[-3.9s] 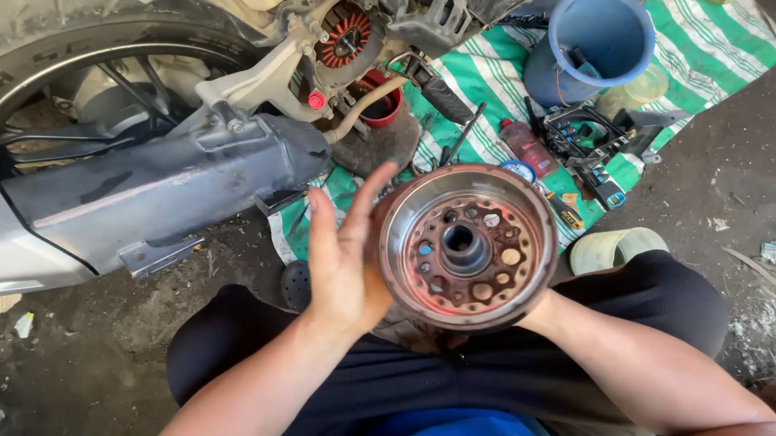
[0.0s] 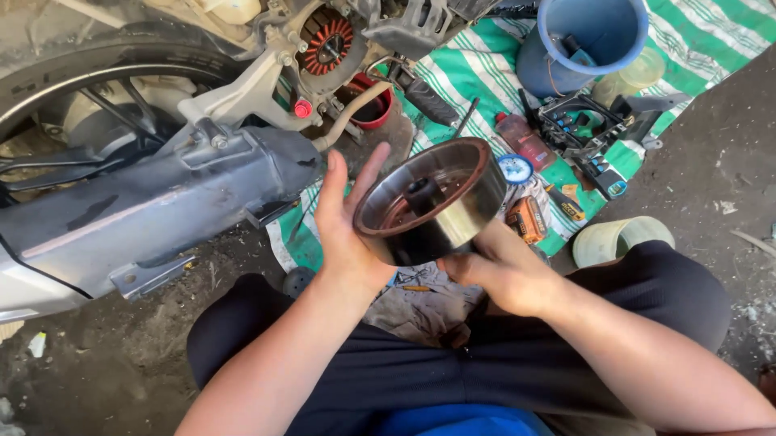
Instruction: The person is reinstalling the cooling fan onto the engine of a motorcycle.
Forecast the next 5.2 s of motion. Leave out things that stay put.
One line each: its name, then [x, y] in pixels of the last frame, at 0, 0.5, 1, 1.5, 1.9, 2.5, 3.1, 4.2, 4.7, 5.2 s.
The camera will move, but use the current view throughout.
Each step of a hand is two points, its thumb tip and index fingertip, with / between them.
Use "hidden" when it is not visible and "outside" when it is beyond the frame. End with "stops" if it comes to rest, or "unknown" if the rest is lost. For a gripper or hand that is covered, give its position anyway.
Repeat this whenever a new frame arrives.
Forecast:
black metal flywheel rotor: [430, 201] [419, 198] [434, 148] [403, 138] [338, 97] [329, 89] [319, 90] [337, 90] [349, 85] [342, 86]
cylindrical steel flywheel puller: hidden hidden [468, 207] [442, 202] [373, 159] [373, 152] [380, 149] [393, 145] [393, 144] [395, 153]
left hand: [328, 157]/[384, 147] [352, 163]/[402, 143] [359, 205]/[404, 144] [322, 165]/[377, 130] [258, 129]/[337, 77] [247, 133]/[312, 84] [249, 138]/[309, 90] [261, 139]/[317, 87] [255, 128]/[319, 87] [260, 136]/[318, 90]
right hand: [450, 266]/[442, 271] [461, 246]/[445, 217] [478, 199]/[471, 203] [446, 216]/[435, 173] [356, 233]/[355, 157] [367, 177]/[396, 124] [371, 177]/[404, 133] [384, 179]/[425, 137] [401, 149]/[408, 156] [388, 177]/[408, 138]

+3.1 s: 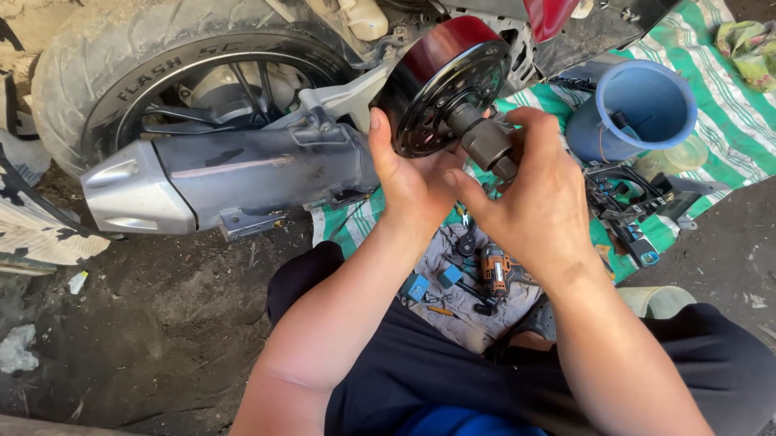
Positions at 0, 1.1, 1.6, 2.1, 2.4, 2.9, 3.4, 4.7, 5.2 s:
black metal flywheel rotor: [443, 87] [460, 90] [464, 90] [462, 89] [464, 88] [443, 79] [445, 87] [356, 132] [382, 146]
cylindrical steel flywheel puller: [487, 143] [498, 143] [496, 142] [500, 148] [502, 165] [579, 169] [447, 240] [480, 268] hidden
left hand: [374, 113]/[432, 86] [387, 115]/[442, 85] [382, 106]/[434, 88] [385, 113]/[439, 88] [384, 114]/[463, 89] [366, 99]/[429, 53] [359, 111]/[450, 73] [340, 124]/[365, 88] [370, 131]/[407, 102]
right hand: [471, 165]/[512, 133] [483, 169]/[526, 142] [505, 146]/[503, 157] [489, 167]/[512, 139] [526, 139]/[491, 164] [609, 159]/[552, 175] [454, 268]/[448, 150] [486, 278]/[483, 271] [548, 270]/[564, 255]

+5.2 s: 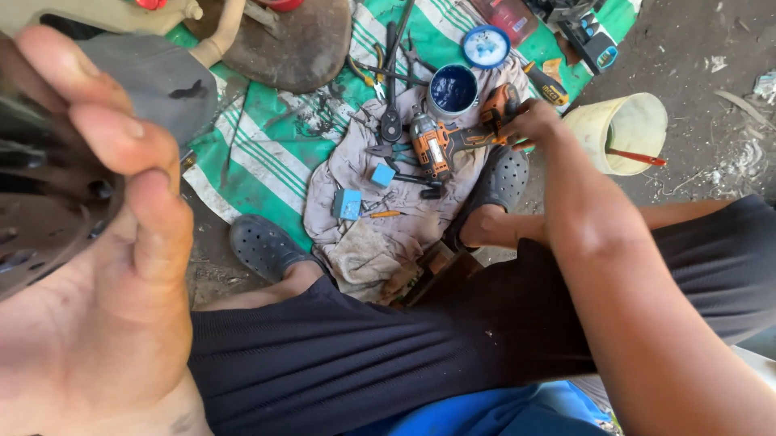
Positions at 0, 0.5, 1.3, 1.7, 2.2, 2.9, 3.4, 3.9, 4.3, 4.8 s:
black metal flywheel rotor: [48, 182] [77, 150] [6, 143] [25, 95] [43, 76] [35, 123] [342, 135] [370, 133] [324, 121] [238, 132]
left hand: outside/[46, 34] outside/[114, 35] outside outside/[92, 9] outside/[89, 15] outside/[10, 69] [341, 227]/[218, 90] [422, 294]/[202, 122] [307, 167]/[242, 76] [94, 201]/[209, 98]
right hand: [498, 138]/[514, 110] [482, 144]/[513, 123] [524, 104]/[523, 100] outside [217, 223]/[106, 186] unknown

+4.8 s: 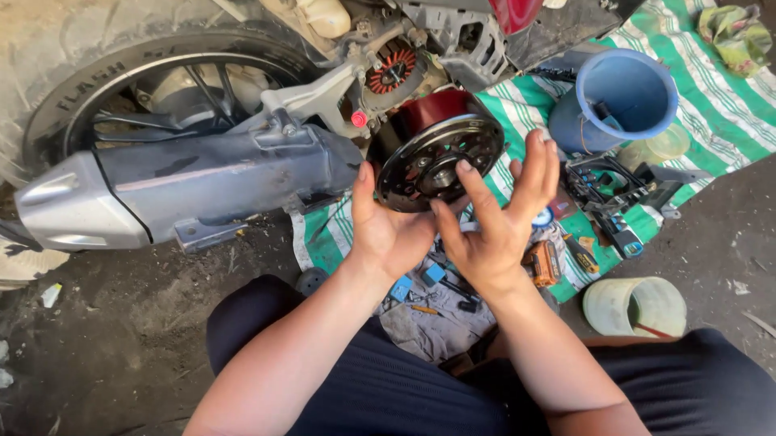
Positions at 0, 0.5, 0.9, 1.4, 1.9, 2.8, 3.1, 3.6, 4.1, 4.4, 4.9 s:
black metal flywheel rotor: [436, 151] [335, 107] [395, 149] [419, 167] [408, 175] [451, 244] [460, 264] [430, 225] [421, 200] stops
left hand: [365, 162]/[425, 137] [256, 140]/[328, 91] [325, 166]/[369, 136] [437, 217]/[367, 138] [408, 266]/[374, 194] [406, 239]/[387, 194] [409, 243]/[386, 184] [365, 328]/[352, 252] [375, 272]/[361, 205] [387, 279]/[372, 215] [374, 268]/[363, 210]
right hand: [438, 196]/[465, 166] [425, 153]/[439, 147] [404, 231]/[489, 135] [438, 218]/[473, 127] [456, 182]/[407, 159] [477, 194]/[424, 180] [478, 216]/[429, 199] [470, 212]/[422, 198] [455, 214]/[410, 203] [457, 196]/[408, 190] [456, 191]/[406, 185]

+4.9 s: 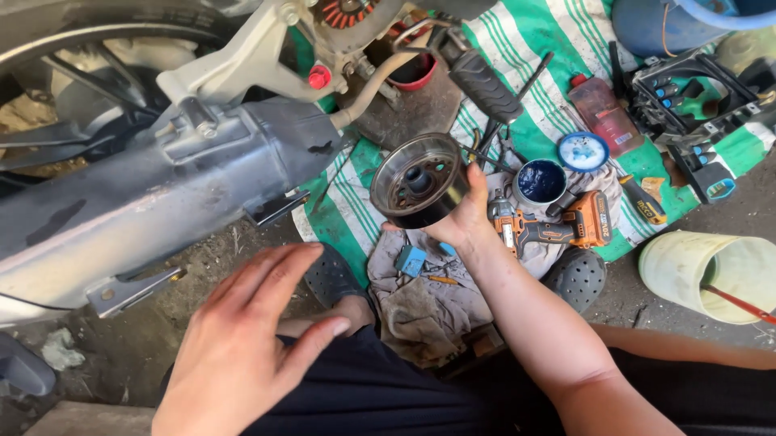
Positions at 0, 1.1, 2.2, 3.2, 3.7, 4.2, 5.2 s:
black metal flywheel rotor: [420, 180] [387, 114] [391, 21] [380, 12] [375, 21] [375, 21] [369, 22]
left hand: [335, 322]/[315, 247] [387, 285]/[366, 215] [348, 365]/[320, 283] [343, 356]/[313, 280] [346, 348]/[320, 275] stops
right hand: [469, 168]/[406, 155] [435, 90]/[385, 92] outside [358, 36]/outside [341, 20]/outside [339, 25]/outside [335, 48]/outside

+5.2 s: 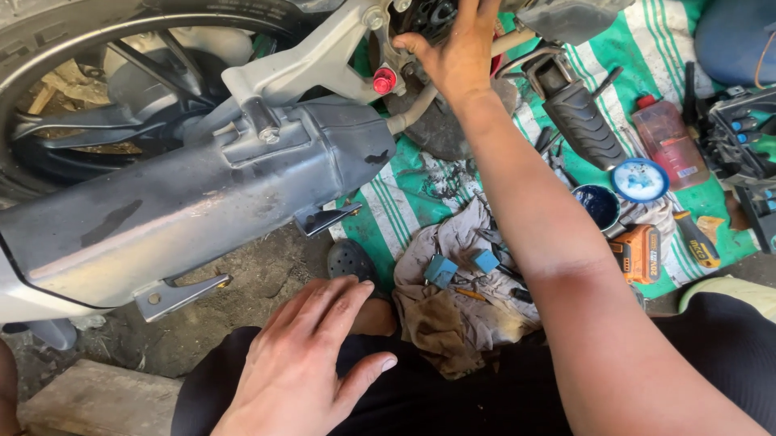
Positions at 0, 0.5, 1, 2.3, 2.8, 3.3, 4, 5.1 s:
black metal flywheel rotor: [434, 18] [432, 21] [438, 20] [426, 30] [429, 30] [432, 30] [417, 28] [416, 38]
left hand: [389, 359]/[367, 286] [387, 357]/[366, 287] [388, 359]/[366, 287] [388, 358]/[366, 290] [390, 359]/[366, 289] [388, 362]/[367, 291] [392, 362]/[372, 290] [397, 367]/[383, 293]
right hand: [392, 41]/outside [395, 46]/outside [400, 20]/outside outside unknown

